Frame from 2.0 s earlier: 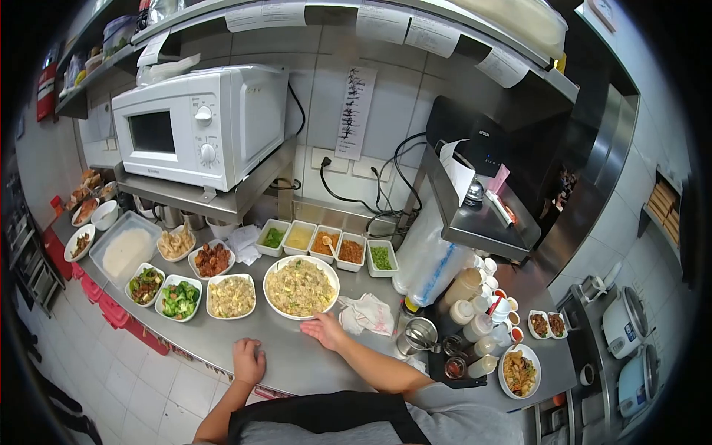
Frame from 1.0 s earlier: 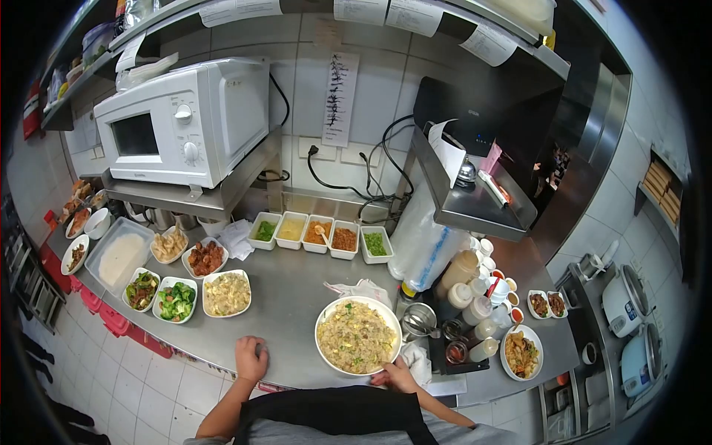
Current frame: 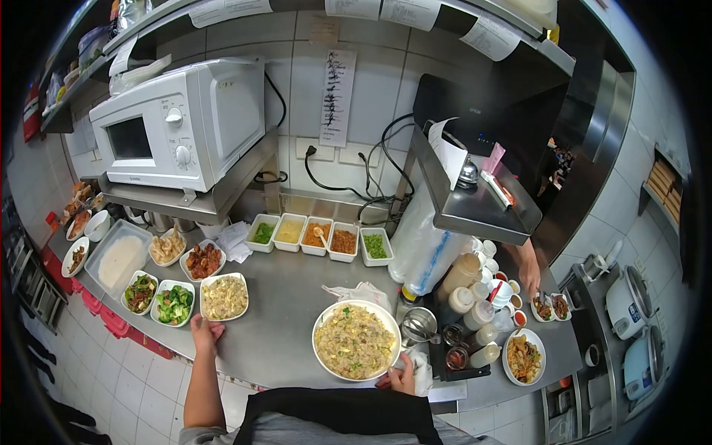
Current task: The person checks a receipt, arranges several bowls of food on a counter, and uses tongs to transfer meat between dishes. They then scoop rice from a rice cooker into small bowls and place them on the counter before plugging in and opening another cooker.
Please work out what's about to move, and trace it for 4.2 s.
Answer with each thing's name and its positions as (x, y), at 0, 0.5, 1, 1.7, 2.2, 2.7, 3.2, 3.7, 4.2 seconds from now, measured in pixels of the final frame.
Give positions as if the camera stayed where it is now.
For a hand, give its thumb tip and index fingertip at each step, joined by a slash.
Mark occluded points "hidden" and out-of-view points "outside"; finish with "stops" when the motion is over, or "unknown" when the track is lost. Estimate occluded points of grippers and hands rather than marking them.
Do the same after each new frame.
large round bowl of fried rice: (356, 340) (328, 322) (293, 293) stops
square bowl of broccoli: (174, 304) (174, 304) (174, 304) (167, 328) (320, 362) (357, 352) (359, 353) (357, 352) (360, 364)
square bowl of pale fried strips: (167, 247) (167, 247) (167, 247) (167, 247) (167, 247) (167, 247) (167, 246) (161, 240) (171, 268)
left hand: (204, 316)/(202, 313) (207, 314)/(205, 311) (171, 341)/(174, 342) (161, 350)/(155, 336) (298, 384)/(295, 363) (202, 307)/(196, 300) (163, 259)/(163, 260) (157, 254)/(160, 250) (153, 285)/(159, 280)
right hand: (391, 370)/(401, 356) (354, 344)/(357, 333) (322, 316)/(320, 313) (335, 358)/(338, 341) (373, 370)/(367, 362) (393, 362)/(389, 355) (390, 368)/(391, 358) (380, 375)/(384, 361) (382, 384)/(383, 369)

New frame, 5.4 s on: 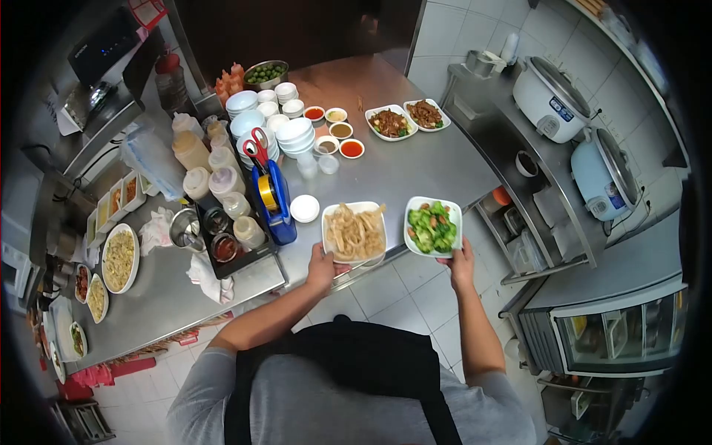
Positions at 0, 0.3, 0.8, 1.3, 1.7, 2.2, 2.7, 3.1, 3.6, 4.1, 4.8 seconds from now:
square bowl of broccoli: (433, 227) (411, 198) (404, 193) stops
square bowl of pale fried strips: (354, 233) (352, 208) (349, 199) stops
white dish of beef and greens: (390, 122) (390, 122) (390, 122) (390, 122) (390, 122) (390, 122) (390, 122) (390, 122) (386, 112) (343, 85) (334, 85)
white dish of beef and greens: (426, 115) (426, 115) (426, 115) (426, 115) (426, 115) (426, 115) (426, 115) (426, 115) (421, 113) (378, 82) (370, 79)
wooden clothespin: (360, 103) (360, 103) (360, 103) (360, 103) (356, 98) (367, 93) (271, 113) (265, 139) (265, 139) (265, 139) hidden
left hand: (331, 253)/(329, 244) (331, 225)/(330, 219) (284, 292)/(295, 295) (261, 359)/(260, 360) (335, 350)/(332, 353) (350, 365)/(349, 369) (363, 375)/(365, 379) (356, 184)/(360, 184) (390, 124)/(376, 122) (343, 86)/(336, 91) (338, 238)/(339, 241)
right hand: (455, 249)/(457, 233) (436, 214)/(435, 199) (454, 191)/(464, 182) (369, 110)/(365, 106) (358, 104)/(357, 99) (367, 97)/(367, 90) (280, 109)/(275, 102) (427, 93)/(421, 92) (444, 115)/(441, 113) (397, 84)/(395, 83) (260, 142)/(255, 146)

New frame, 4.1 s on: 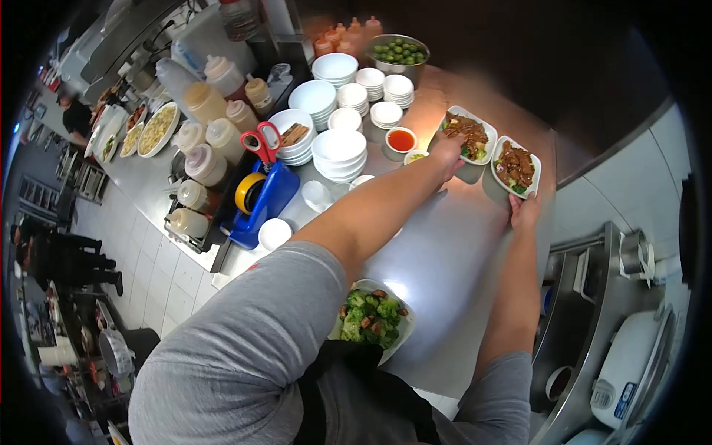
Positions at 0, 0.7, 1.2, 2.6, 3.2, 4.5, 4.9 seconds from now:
wooden clothespin: hidden hidden hidden hidden (175, 217) (141, 264) (297, 213)
left hand: (462, 136)/(455, 134) (212, 309)/(214, 311) (206, 391)/(206, 392) (157, 215)/(163, 215) (162, 217)/(166, 216) (131, 265)/(125, 259) (150, 322)/(152, 280)
right hand: (532, 191)/(533, 187) (293, 133)/(286, 133) (295, 137)/(292, 133) (146, 228)/(139, 212) (148, 225)/(141, 210) (129, 268)/(131, 266) (272, 246)/(264, 204)

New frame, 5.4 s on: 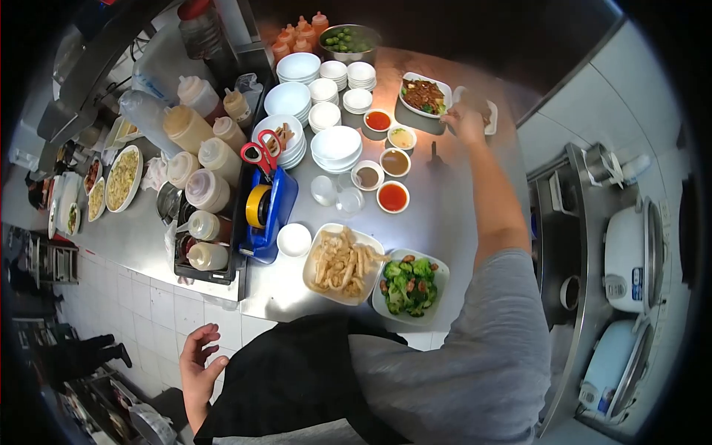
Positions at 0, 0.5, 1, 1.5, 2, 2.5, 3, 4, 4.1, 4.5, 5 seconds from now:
square bowl of broccoli: (411, 286) (411, 286) (411, 286) (411, 286) (454, 273) (471, 267) stops
square bowl of pale fried strips: (344, 264) (344, 264) (342, 261) (349, 254) (397, 246) (417, 254) stops
left hand: (229, 360)/(211, 328) (290, 298)/(289, 276) (307, 298)/(304, 277) (310, 292)/(307, 268) (368, 287)/(361, 258) (369, 316)/(383, 281) (116, 263)/(113, 256) (100, 214)/(100, 218) (109, 212)/(108, 214) (110, 207)/(109, 202) (99, 228)/(94, 229)
right hand: (442, 119)/(452, 114) (396, 231)/(392, 221) (378, 271)/(382, 267) (431, 270)/(435, 262) (479, 286)/(486, 274) (563, 242)/(587, 224) unknown

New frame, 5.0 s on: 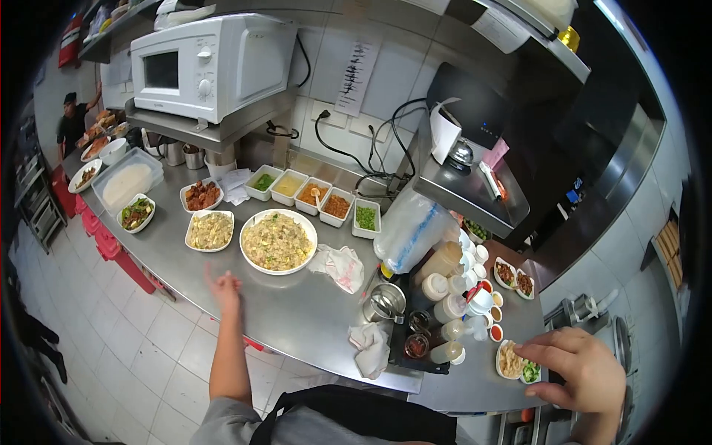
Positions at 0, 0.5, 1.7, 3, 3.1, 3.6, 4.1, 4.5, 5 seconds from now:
wooden clothespin: hidden hidden (277, 345) (541, 307) (541, 323) hidden hidden hidden hidden
left hand: (229, 272)/(209, 264) (197, 339)/(199, 339) (232, 381)/(236, 382) (314, 438)/(312, 438) (319, 433)/(315, 435) (322, 427)/(315, 429) (249, 356)/(242, 354) (241, 302)/(235, 291) (252, 310)/(248, 295)
right hand: (524, 396)/(527, 354) (295, 347)/(273, 335) (289, 361)/(278, 344) (540, 302)/(542, 292) (544, 319)/(546, 315) (532, 338)/(543, 324) (608, 309)/(628, 266) (561, 111)/(557, 77) outside

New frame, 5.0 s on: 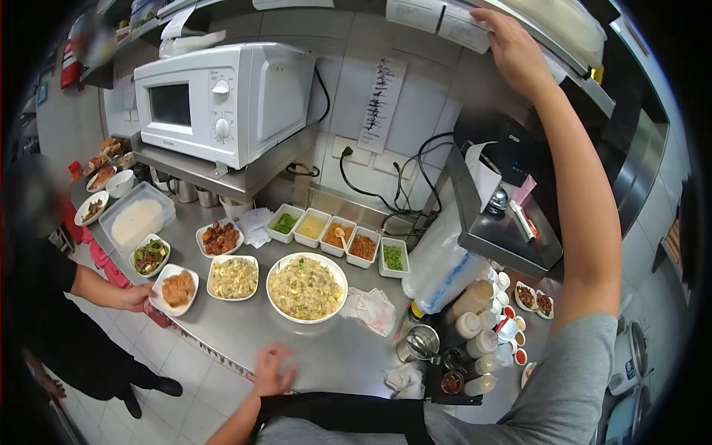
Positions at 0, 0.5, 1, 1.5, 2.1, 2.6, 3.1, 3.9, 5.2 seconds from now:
white plate of sliced fried cutlet: (175, 289) (175, 289) (175, 289) (175, 289) (175, 289) (175, 289) (175, 289) (175, 289) (496, 394)
left hand: (291, 366)/(286, 352) (114, 241)/(115, 246) (113, 271)/(118, 277) (108, 275)/(113, 280) (109, 268)/(117, 270) (97, 243)/(103, 239) (92, 278)/(94, 282) (114, 286)/(118, 290) (394, 399)/(393, 378)
right hand: (497, 36)/(482, 15) (603, 79)/(600, 50) (504, 42)/(496, 23) (507, 37)/(495, 16) (522, 76)/(510, 54) (515, 89)/(493, 62) (524, 43)/(503, 22) (507, 35)/(493, 17) (516, 437)/(514, 418)

